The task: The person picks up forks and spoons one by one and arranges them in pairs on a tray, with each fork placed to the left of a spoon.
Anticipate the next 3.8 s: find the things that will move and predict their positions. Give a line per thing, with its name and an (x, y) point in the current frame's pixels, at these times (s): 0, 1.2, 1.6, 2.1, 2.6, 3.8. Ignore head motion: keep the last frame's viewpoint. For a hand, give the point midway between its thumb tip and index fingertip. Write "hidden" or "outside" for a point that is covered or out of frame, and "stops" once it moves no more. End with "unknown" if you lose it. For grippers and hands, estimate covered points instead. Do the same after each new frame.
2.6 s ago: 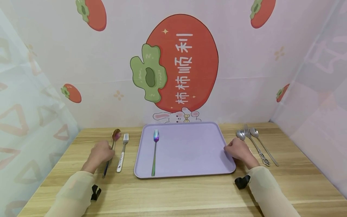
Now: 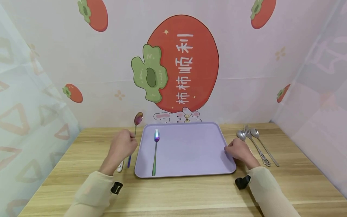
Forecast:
iridescent long spoon: (134, 139) (156, 144) (161, 145) (163, 148) (163, 149) (164, 151)
left hand: (126, 143) (151, 146) (155, 148) (158, 151) (158, 152) (161, 152)

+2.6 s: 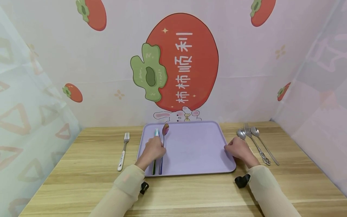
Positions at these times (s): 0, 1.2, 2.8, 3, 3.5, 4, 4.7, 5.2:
left hand: (158, 151) (160, 151) (160, 151) (160, 151) (160, 151) (158, 151) (155, 145) (143, 144)

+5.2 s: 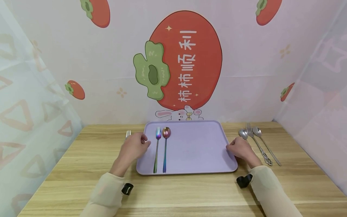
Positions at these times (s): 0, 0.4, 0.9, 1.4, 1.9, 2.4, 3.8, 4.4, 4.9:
left hand: (145, 142) (138, 141) (130, 139) (123, 138) (118, 139) (119, 145) (119, 155) stops

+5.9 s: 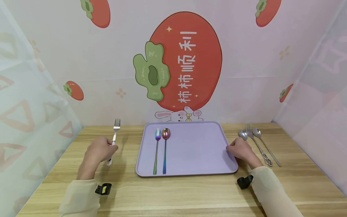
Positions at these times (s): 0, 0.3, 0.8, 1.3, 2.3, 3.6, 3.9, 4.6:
white-handled fork: (113, 142) (113, 140) (111, 137) (110, 136) (126, 132) (168, 131) (178, 133) (186, 139)
left hand: (111, 149) (110, 147) (108, 145) (107, 143) (123, 142) (166, 141) (174, 142) (185, 146)

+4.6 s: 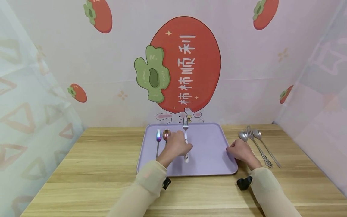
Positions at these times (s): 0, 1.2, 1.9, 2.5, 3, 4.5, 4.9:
white-handled fork: (186, 140) (185, 152) stops
left hand: (185, 147) (182, 157) (182, 158) (181, 158) (181, 159) (178, 148) (163, 145)

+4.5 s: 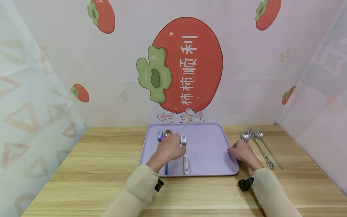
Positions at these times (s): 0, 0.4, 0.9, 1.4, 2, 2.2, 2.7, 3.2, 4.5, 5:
left hand: (179, 149) (164, 145) (146, 143) (132, 144) (134, 152) (135, 155) (137, 158) (137, 163) stops

